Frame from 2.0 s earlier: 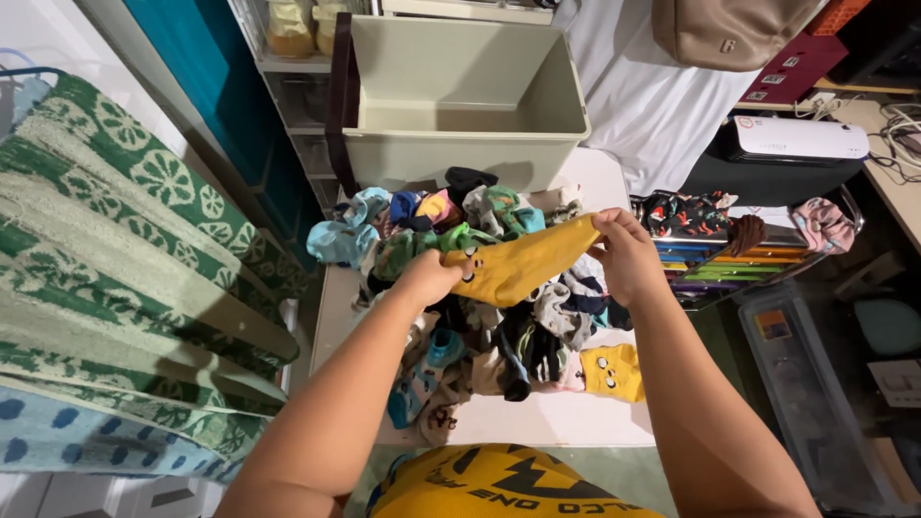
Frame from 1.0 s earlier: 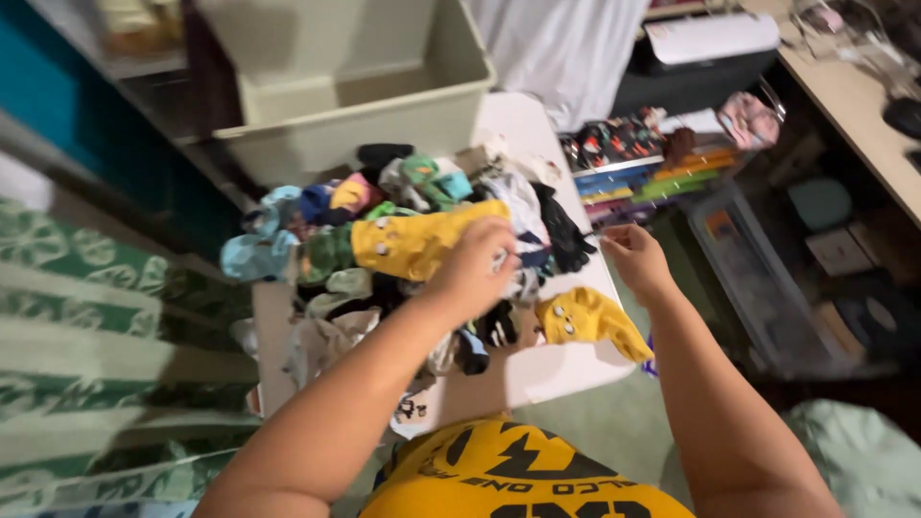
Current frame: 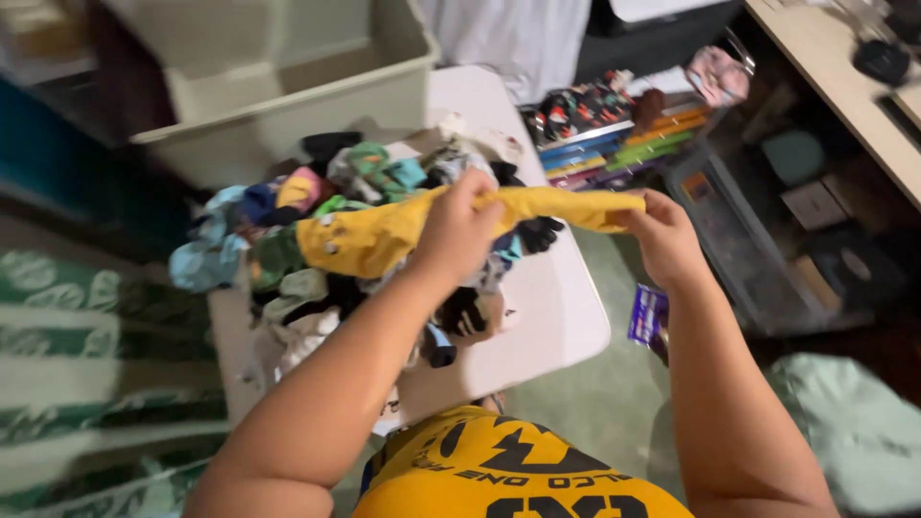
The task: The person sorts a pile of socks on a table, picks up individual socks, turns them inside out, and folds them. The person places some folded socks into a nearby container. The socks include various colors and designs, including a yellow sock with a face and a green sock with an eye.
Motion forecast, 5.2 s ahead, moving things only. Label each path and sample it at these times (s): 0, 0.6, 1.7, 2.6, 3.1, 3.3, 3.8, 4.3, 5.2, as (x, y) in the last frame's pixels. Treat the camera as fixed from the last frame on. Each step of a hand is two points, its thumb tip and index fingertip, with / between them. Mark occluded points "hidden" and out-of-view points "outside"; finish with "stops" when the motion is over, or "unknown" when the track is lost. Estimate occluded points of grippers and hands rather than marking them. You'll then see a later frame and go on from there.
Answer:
yellow sock with cartoon face: (370, 237) hidden (403, 240) (402, 238) (410, 244) (407, 243) (397, 243) (382, 230) (400, 223)
yellow sock with cartoon face: (561, 207) (360, 236) (356, 221) (365, 222) (386, 226) (383, 227) (370, 233) (357, 222) (383, 221)
left hand: (499, 207)/(494, 196) (293, 235)/(271, 239) (301, 237)/(297, 209) (319, 234)/(305, 205) (352, 252)/(318, 223) (335, 234)/(307, 239) (309, 233)/(287, 213) (295, 186)/(290, 168) (372, 218)/(360, 155)
right hand: (612, 217)/(610, 208) (431, 164)/(426, 174) (450, 152)/(452, 150) (467, 161)/(469, 154) (459, 192)/(468, 184) (450, 184)/(470, 175) (454, 215)/(452, 202) (427, 237)/(445, 230) (428, 280)/(422, 263)

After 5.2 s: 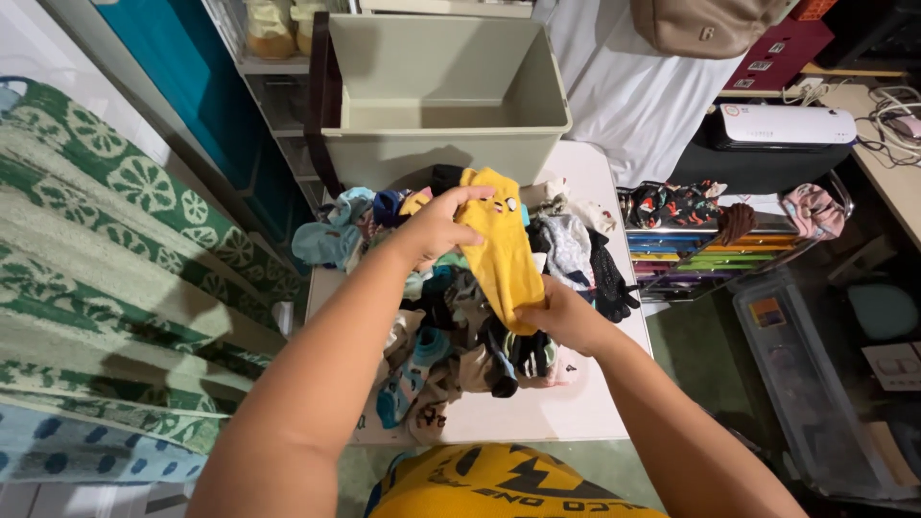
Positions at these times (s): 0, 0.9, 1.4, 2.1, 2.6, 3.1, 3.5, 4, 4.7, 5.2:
yellow sock with cartoon face: (499, 248) (489, 242) (486, 241) (485, 241) (488, 242) (489, 243) (482, 245) (485, 241) (490, 246) (477, 249)
left hand: (486, 243)/(491, 190) (487, 302)/(493, 290) (492, 301)/(478, 292) (494, 274)/(450, 268) (483, 292)/(470, 282) (488, 269)/(487, 271) (491, 283)/(483, 256) (489, 285)/(487, 244) (501, 269)/(491, 247) (482, 252)/(479, 239)
right hand: (513, 312)/(509, 295) (520, 282)/(504, 269) (503, 300)/(508, 298) (498, 283)/(514, 278) (509, 275)/(523, 275) (506, 275)/(522, 276) (503, 289)/(507, 280) (504, 296)/(496, 280) (502, 274)/(511, 269) (509, 280)/(501, 277)

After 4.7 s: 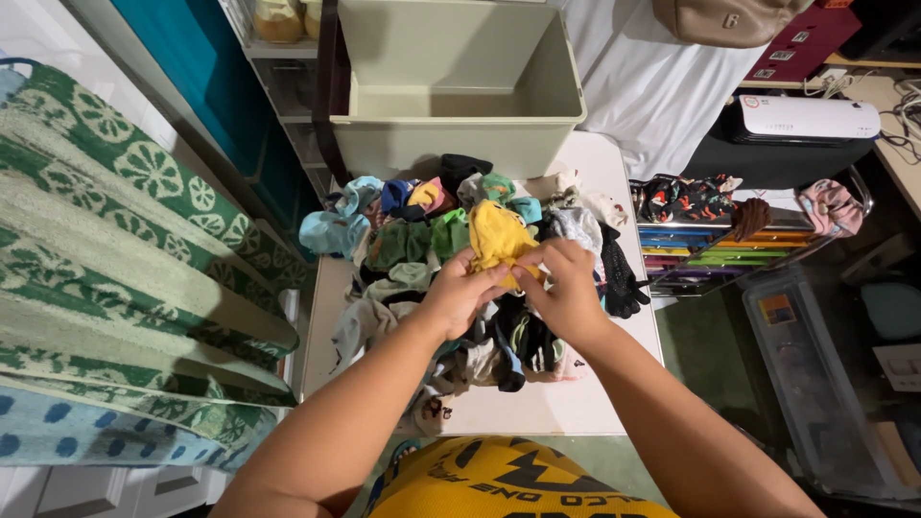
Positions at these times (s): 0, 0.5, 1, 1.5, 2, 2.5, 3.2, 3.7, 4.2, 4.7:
yellow sock with cartoon face: (499, 240) (487, 244) (494, 232) (493, 241) (493, 243) (490, 243) (497, 257) (491, 247) (498, 259) (506, 251)
left hand: (511, 265)/(501, 242) (491, 247)/(489, 233) (489, 259)/(496, 247) (499, 260)/(501, 232) (496, 263)/(495, 238) (504, 279)/(488, 250) (502, 280)/(475, 262) (516, 280)/(488, 256) (500, 267)/(484, 246) (505, 259)/(491, 235)
right hand: (512, 270)/(521, 265) (519, 277)/(511, 273) (506, 284)/(496, 265) (511, 275)/(515, 269) (504, 281)/(505, 249) (503, 286)/(504, 244) (523, 267)/(537, 230) (505, 274)/(493, 259) (545, 269)/(531, 260) (529, 255)/(553, 236)

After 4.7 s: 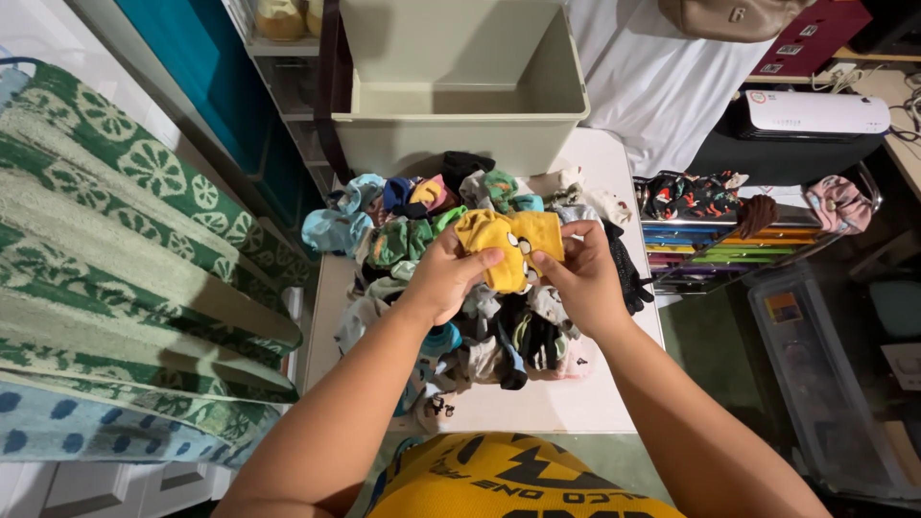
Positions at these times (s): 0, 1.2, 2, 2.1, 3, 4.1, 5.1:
yellow sock with cartoon face: (507, 248) (511, 263) (520, 262) (518, 261) (502, 256) (499, 248) (502, 255)
left hand: (505, 255)/(491, 231) (508, 271)/(499, 242) (511, 269)/(488, 272) (512, 264)/(490, 272) (473, 237)/(474, 240) (516, 271)/(496, 240) (494, 275)/(489, 242)
right hand: (529, 252)/(553, 232) (508, 299)/(519, 239) (514, 292)/(522, 254) (514, 286)/(521, 251) (518, 282)/(521, 246) (532, 261)/(545, 254) (533, 236)/(536, 242)

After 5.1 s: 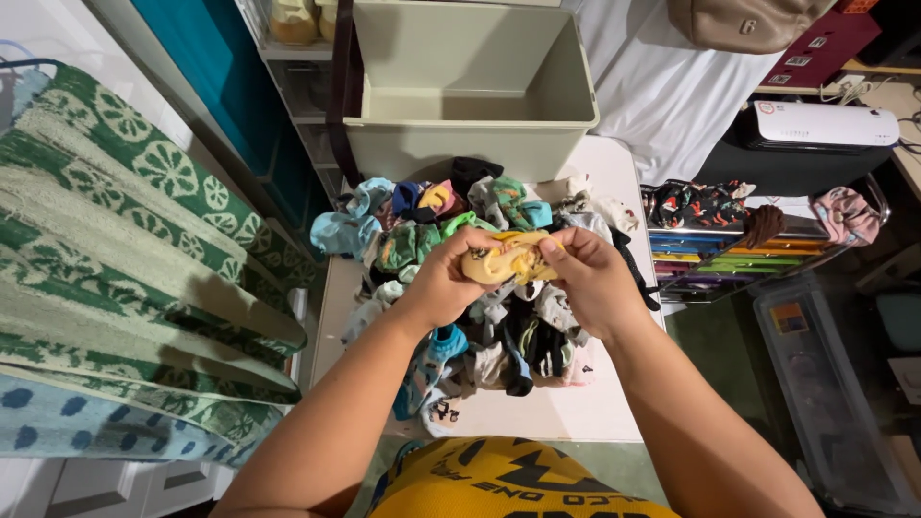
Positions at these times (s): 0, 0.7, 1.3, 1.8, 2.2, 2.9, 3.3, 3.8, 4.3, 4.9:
yellow sock with cartoon face: (508, 259) (505, 245) (513, 253) (515, 258) (510, 264) (476, 264) (450, 266) (402, 244) (439, 184) (465, 42)
left hand: (500, 279)/(496, 246) (499, 255)/(495, 225) (490, 254)/(471, 243) (489, 267)/(482, 245) (509, 272)/(493, 228) (489, 267)/(479, 239) (429, 265)/(433, 222) (385, 248)/(372, 230) (414, 206)/(410, 163) (449, 50)/(433, 47)
right hand: (539, 240)/(542, 246) (553, 249)/(546, 218) (527, 271)/(544, 251) (518, 285)/(536, 247) (508, 297)/(529, 242) (494, 269)/(496, 230) (466, 262)/(470, 251) (420, 270)/(430, 227) (459, 220)/(492, 188) (482, 59)/(501, 55)

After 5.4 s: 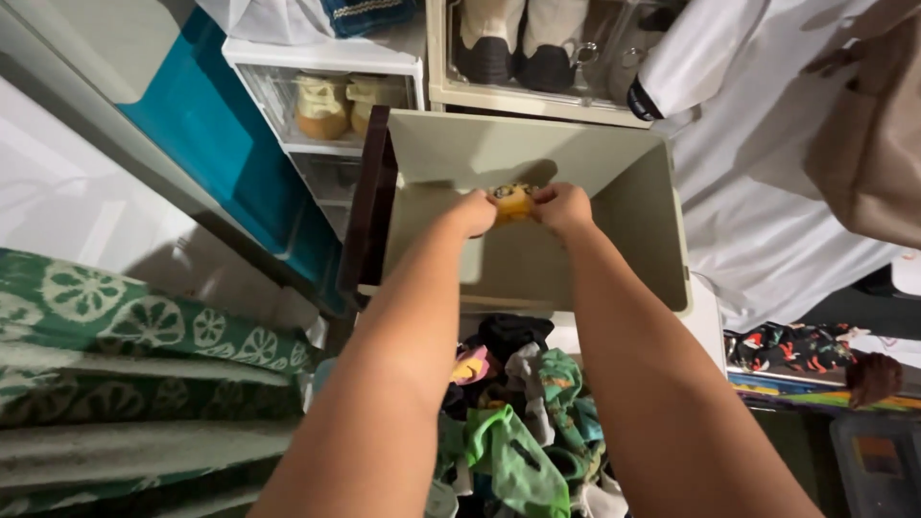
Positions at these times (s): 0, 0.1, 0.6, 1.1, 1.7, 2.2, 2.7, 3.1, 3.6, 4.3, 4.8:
yellow sock with cartoon face: (512, 201) (511, 202) (507, 221) stops
bright green sock with eye: (514, 460) (514, 460) (514, 460) (514, 460) (514, 460) (507, 452) outside outside outside outside outside
left hand: (492, 203)/(490, 206) (488, 211)/(481, 202) (513, 169)/(505, 194) (506, 184)/(501, 200) (450, 456)/(459, 437) (454, 464)/(478, 428) (506, 503)/(510, 479) (501, 504)/(505, 483) outside outside outside
right hand: (529, 203)/(537, 197) (527, 215)/(527, 203) (542, 168)/(532, 189) (544, 191)/(534, 210) (525, 440)/(520, 415) (540, 489)/(550, 473) (640, 495)/(654, 495) outside (577, 492)/(586, 480) outside outside

